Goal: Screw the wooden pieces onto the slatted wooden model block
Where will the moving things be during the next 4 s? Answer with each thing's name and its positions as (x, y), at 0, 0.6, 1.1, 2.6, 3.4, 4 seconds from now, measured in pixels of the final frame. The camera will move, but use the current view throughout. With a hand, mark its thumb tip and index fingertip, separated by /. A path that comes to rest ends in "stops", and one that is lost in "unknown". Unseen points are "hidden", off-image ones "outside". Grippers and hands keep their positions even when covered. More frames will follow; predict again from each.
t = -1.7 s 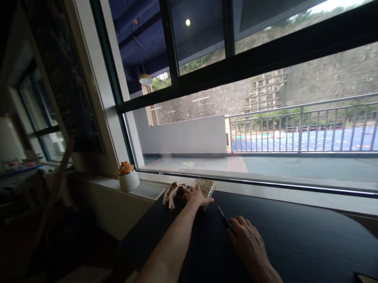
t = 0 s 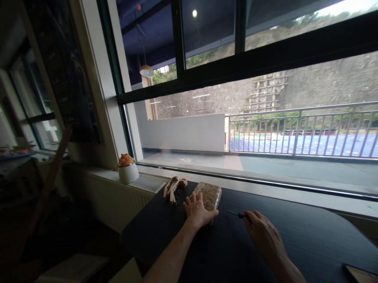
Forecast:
slatted wooden block: (206, 200) (212, 212) (205, 207) (213, 227) (223, 221) (217, 219)
black-handled screwdriver: (242, 215) (249, 214) (251, 209) (241, 227) (263, 216) (268, 215)
left hand: (218, 213)/(200, 193) (220, 238)/(203, 205) (196, 208)/(203, 202) (190, 208)/(204, 214) (200, 229)/(200, 217) (200, 228)/(196, 217)
right hand: (246, 217)/(243, 214) (251, 216)/(248, 212) (257, 212)/(254, 210) (235, 229)/(229, 230) (253, 220)/(247, 207) (254, 216)/(248, 208)

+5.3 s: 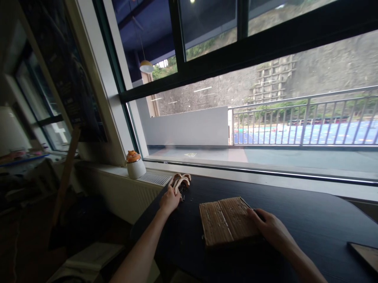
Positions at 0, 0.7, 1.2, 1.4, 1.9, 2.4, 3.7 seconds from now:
black-handled screwdriver: (255, 211) (262, 210) (256, 223) (256, 216) (260, 207) (274, 217) (258, 228)
bent wooden piece with two holes: (176, 186) (227, 204) (227, 209) (228, 210) (233, 202) (245, 215) (232, 226)
left hand: (179, 192)/(176, 193) (212, 203)/(211, 210) (215, 201)/(212, 213) (207, 190)/(210, 196) (219, 274)/(215, 239) (226, 253)/(215, 219) (221, 230)/(219, 223)
right hand: (248, 208)/(248, 213) (254, 209)/(249, 203) (246, 216)/(242, 202) (247, 213)/(247, 203) (252, 206)/(253, 201) (265, 215)/(263, 206) (251, 228)/(247, 215)

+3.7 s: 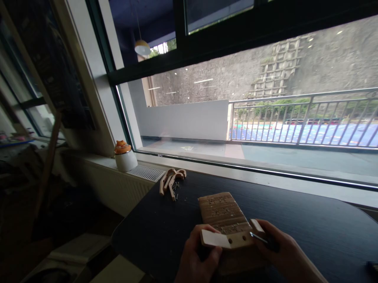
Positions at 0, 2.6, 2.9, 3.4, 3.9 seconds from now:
black-handled screwdriver: (264, 241) (269, 220) (270, 220) (266, 225) (270, 226)
bent wooden piece with two holes: (233, 240) (235, 232) (232, 224) (233, 230) (236, 234)
left hand: (221, 248)/(217, 236) (219, 228)/(213, 222) (216, 224)/(213, 216) (217, 229)/(210, 220) (219, 233)/(213, 226)
right hand: (255, 241)/(249, 224) (255, 224)/(251, 214) (257, 224)/(252, 211) (258, 228)/(253, 217) (260, 228)/(254, 217)

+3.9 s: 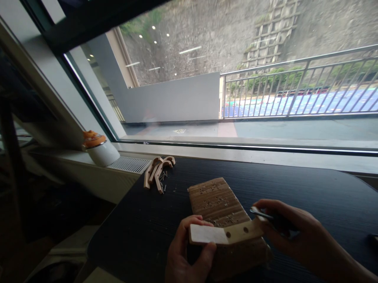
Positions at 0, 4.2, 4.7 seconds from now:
black-handled screwdriver: (273, 219) hidden (266, 222)
left hand: (211, 238)/(203, 227) (171, 186)/(170, 185) (225, 236)/(232, 246)

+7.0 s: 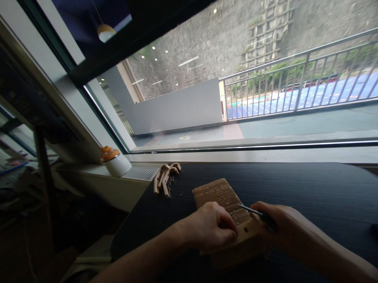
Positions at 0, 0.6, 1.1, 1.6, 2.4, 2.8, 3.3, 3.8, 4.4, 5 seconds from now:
black-handled screwdriver: (262, 215) (261, 215) (269, 204) (265, 207) (259, 211) (259, 212) (258, 212) (258, 213) (245, 197) (235, 184)
bent wooden piece with two holes: (241, 232) (240, 232) (238, 221) (235, 223) (230, 226) (231, 227) (230, 228) (230, 228) (220, 211) (213, 197)
small metal screw: hidden hidden (209, 201) (202, 206) (207, 208) (221, 220) (220, 226) (201, 200) (186, 199) (184, 199)
left hand: (233, 237)/(240, 241) (235, 230)/(238, 235) (206, 196)/(209, 197) (197, 198)/(201, 201) (203, 200)/(205, 203) (220, 215)/(222, 219) (219, 216)/(222, 221) (197, 194)/(200, 198) (181, 193)/(186, 198) (181, 191)/(185, 198)
right hand: (262, 227)/(252, 223) (261, 226)/(253, 222) (258, 213)/(265, 220) unknown

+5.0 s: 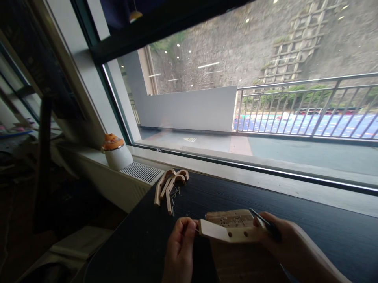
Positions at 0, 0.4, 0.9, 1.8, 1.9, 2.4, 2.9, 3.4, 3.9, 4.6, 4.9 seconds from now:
black-handled screwdriver: (268, 225) (263, 222) (247, 198) (315, 275) outside outside outside outside outside outside outside
bent wooden piece with two holes: (233, 234) (232, 236) (223, 212) (257, 279) outside outside outside outside outside outside outside
small metal screw: (197, 231) (199, 232) (202, 233) (204, 235) (204, 235) (205, 236) (205, 237) hidden hidden hidden hidden
left hand: (196, 220)/(198, 229) (196, 219)/(200, 228) (197, 222)/(202, 230) (199, 226)/(203, 231) (199, 226)/(202, 231) (200, 226)/(203, 232) (201, 227)/(204, 233) (232, 260)/(231, 257) outside outside outside
right hand: (256, 230)/(256, 234) (253, 225)/(252, 227) (242, 203)/(245, 210) unknown

